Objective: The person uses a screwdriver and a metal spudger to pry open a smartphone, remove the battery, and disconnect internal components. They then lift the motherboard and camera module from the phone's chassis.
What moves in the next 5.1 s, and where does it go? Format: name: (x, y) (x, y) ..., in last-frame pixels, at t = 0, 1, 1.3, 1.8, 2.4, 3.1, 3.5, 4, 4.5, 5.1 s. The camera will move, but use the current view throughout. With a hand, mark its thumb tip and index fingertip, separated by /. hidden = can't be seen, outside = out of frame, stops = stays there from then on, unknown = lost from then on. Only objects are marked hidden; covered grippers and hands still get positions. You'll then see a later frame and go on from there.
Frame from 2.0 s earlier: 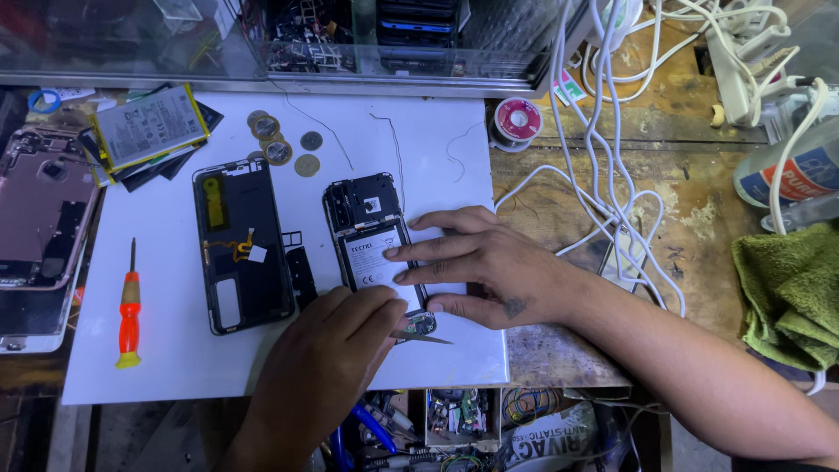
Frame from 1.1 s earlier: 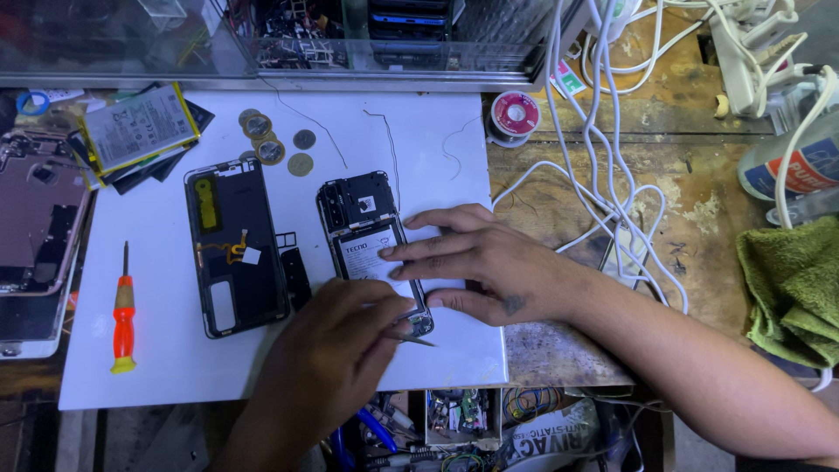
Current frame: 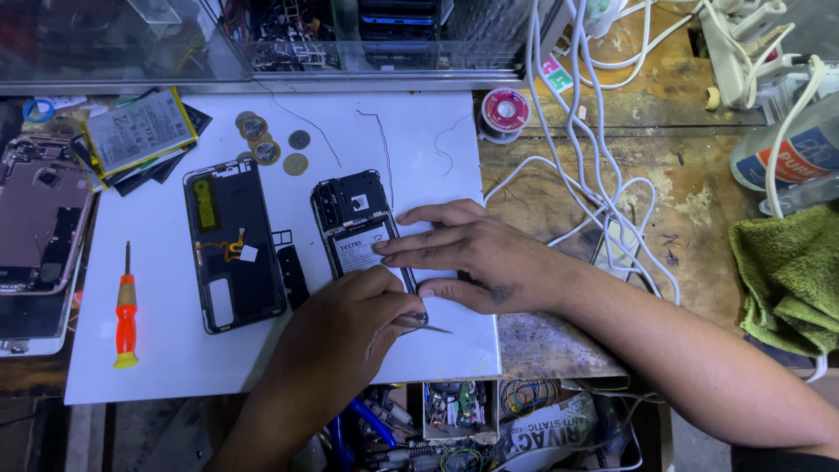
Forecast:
thin metal spudger: (419, 326) (416, 326) (309, 316) (301, 338) (328, 324) (345, 321) (350, 322) (341, 291) (347, 275) (347, 315)
left hand: (412, 334)/(412, 313) (407, 333)/(412, 312) (357, 304)/(385, 285) (366, 317)/(355, 298) (381, 324)/(361, 308) (388, 324)/(363, 310) (393, 327)/(368, 315) (377, 299)/(353, 292) (374, 284)/(345, 252) (401, 322)/(355, 296)
right hand: (424, 299)/(388, 263) (423, 303)/(389, 264) (425, 304)/(386, 267) (413, 325)/(388, 270) (406, 318)/(385, 284) (404, 314)/(378, 286) (404, 313)/(378, 290) (401, 314)/(377, 291) (400, 307)/(374, 293) (406, 298)/(378, 288)

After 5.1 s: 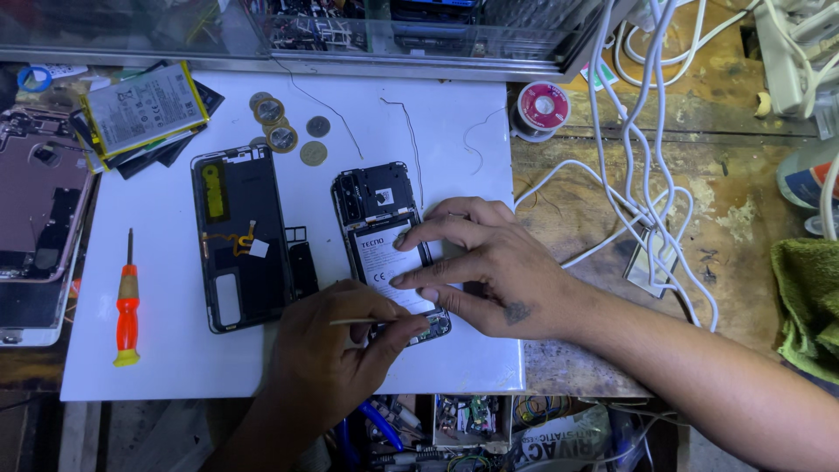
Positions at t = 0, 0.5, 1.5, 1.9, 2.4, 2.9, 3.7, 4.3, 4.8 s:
thin metal spudger: (370, 321) (382, 307) (384, 271) (395, 291) (384, 269) (365, 274) (371, 308) (378, 313) (389, 312)
left hand: (425, 329)/(380, 302) (428, 321)/(394, 299) (414, 289)/(346, 204) (434, 314)/(361, 223) (411, 284)/(312, 191) (393, 288)/(293, 203) (404, 327)/(357, 252) (411, 331)/(383, 296) (416, 325)/(396, 305)

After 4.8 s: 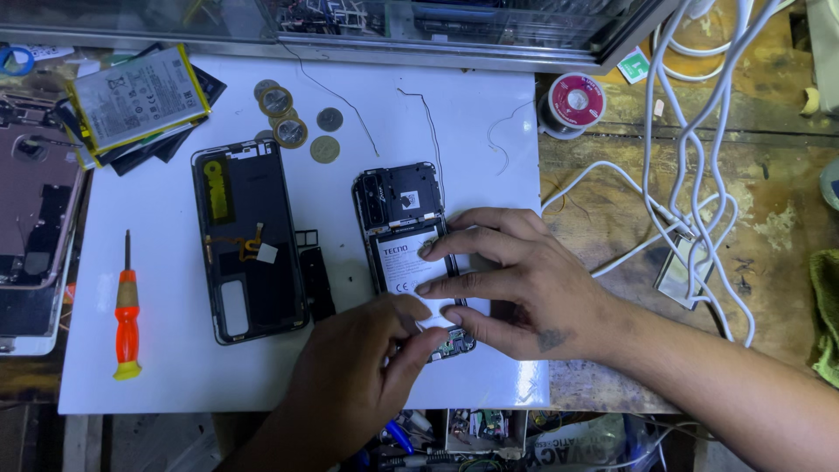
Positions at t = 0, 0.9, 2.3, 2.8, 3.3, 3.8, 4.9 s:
thin metal spudger: (412, 328) (405, 295) (385, 341) (462, 287) (471, 264) (460, 268) hidden
opened Tecno smartphone with battery: (413, 264) (408, 280) (406, 277) (400, 277) (402, 272) (402, 265) (391, 251)
left hand: (441, 342)/(420, 321) (429, 309)/(410, 260) (435, 345)/(418, 330) (476, 326)/(455, 297) (480, 307)/(464, 273) (471, 301)/(458, 271) (464, 319)/(454, 293)
right hand: (460, 324)/(428, 299) (453, 332)/(429, 307) (483, 361)/(427, 306) (477, 370)/(452, 305) (475, 369)/(448, 300) (470, 360)/(446, 289) (467, 346)/(437, 283)

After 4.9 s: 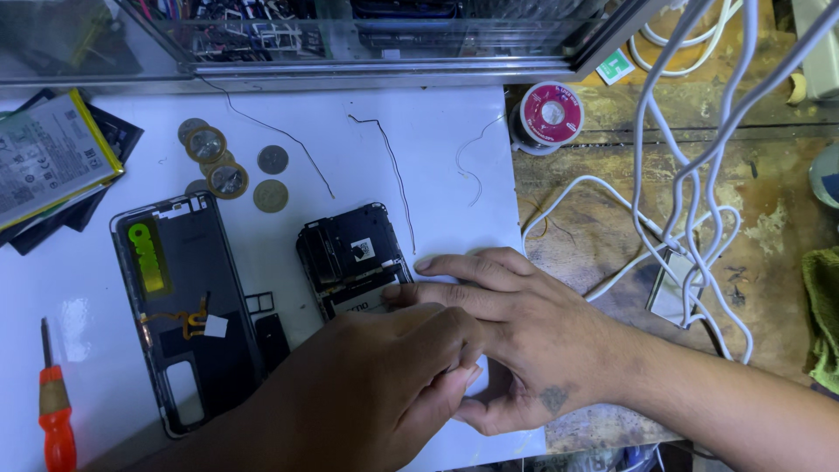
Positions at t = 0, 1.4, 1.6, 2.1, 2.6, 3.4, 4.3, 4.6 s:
thin metal spudger: hidden (423, 314) (415, 319) (421, 340) (403, 370) (379, 413) (378, 402) (379, 401)
opened Tecno smartphone with battery: (370, 304) (374, 315) (376, 320) (376, 322) (369, 311) stops
left hand: (460, 388)/(446, 359) (443, 353)/(433, 252) (417, 283)/(412, 257) (417, 307)/(405, 288) (449, 394)/(454, 315) (430, 413)/(393, 412) (431, 410)/(400, 414) (431, 409)/(402, 412)
right hand: (464, 406)/(425, 339) (458, 412)/(416, 307) (461, 413)/(419, 301) (461, 416)/(421, 312) (456, 415)/(431, 333) (455, 408)/(400, 309) stops

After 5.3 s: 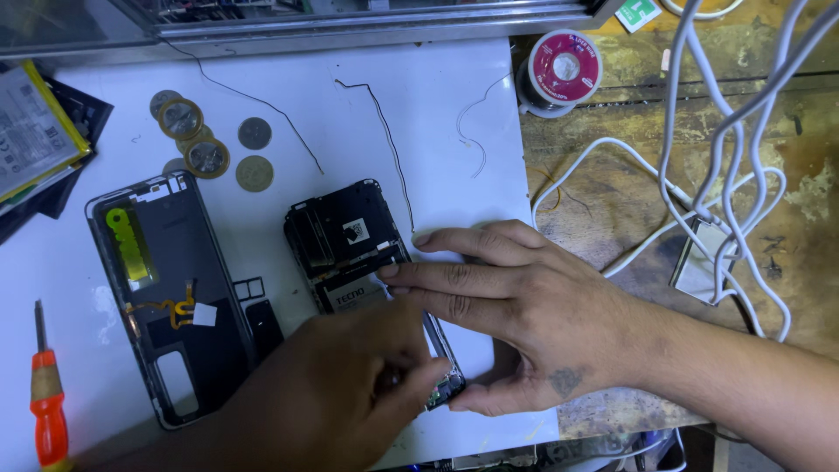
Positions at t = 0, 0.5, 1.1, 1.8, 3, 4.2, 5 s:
thin metal spudger: (390, 348) (394, 323) (388, 332) (384, 322) (400, 316) hidden (425, 412)
opened Tecno smartphone with battery: (372, 302) (369, 308) (370, 307) (375, 298) (380, 306) (378, 300) (388, 317)
left hand: (437, 384)/(409, 378) (435, 375)/(407, 314) (437, 377)/(409, 356) (423, 401)/(399, 309) (386, 262)/(373, 266) (453, 399)/(439, 370) (410, 454)/(411, 422)
right hand: (459, 406)/(408, 302) (461, 414)/(414, 305) (457, 411)/(408, 269) (464, 407)/(406, 348) (464, 414)/(451, 324) (470, 400)/(453, 339) (468, 428)/(434, 358)

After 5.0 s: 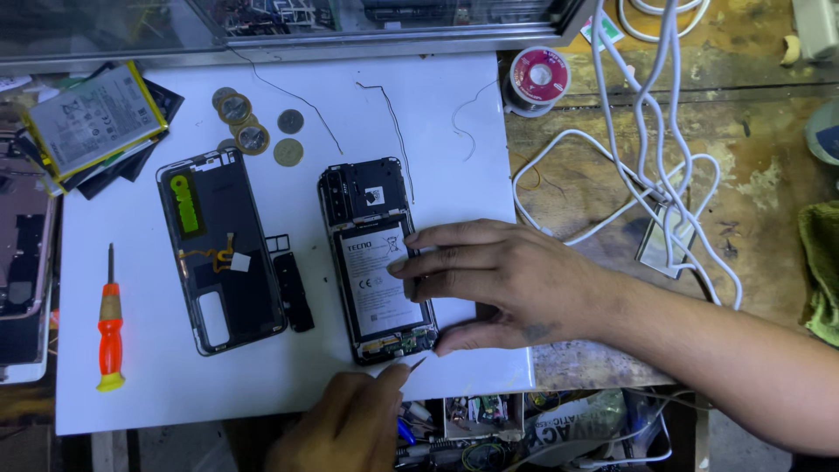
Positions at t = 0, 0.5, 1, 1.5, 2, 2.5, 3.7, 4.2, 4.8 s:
thin metal spudger: (413, 367) (411, 360) (415, 354) (415, 350) (414, 351) (410, 343) stops
opened Tecno smartphone with battery: (378, 261) (379, 260) (380, 260) (384, 260) (386, 262) (391, 255) (396, 254) (392, 250) (391, 249)
left hand: (398, 404)/(399, 374) (414, 406)/(409, 371) (418, 394)/(409, 358) (420, 391)/(411, 360) (426, 401)/(410, 351) (424, 385)/(410, 339) (418, 375)/(410, 345) (416, 373)/(406, 348) (410, 372)/(403, 338)
right hand: (442, 359)/(415, 297) (444, 361)/(415, 308) (446, 363)/(419, 311) (450, 365)/(421, 313) (451, 362)/(422, 314) (448, 360)/(422, 312) (456, 340)/(423, 315) (442, 345)/(420, 303) (437, 336)/(421, 296)

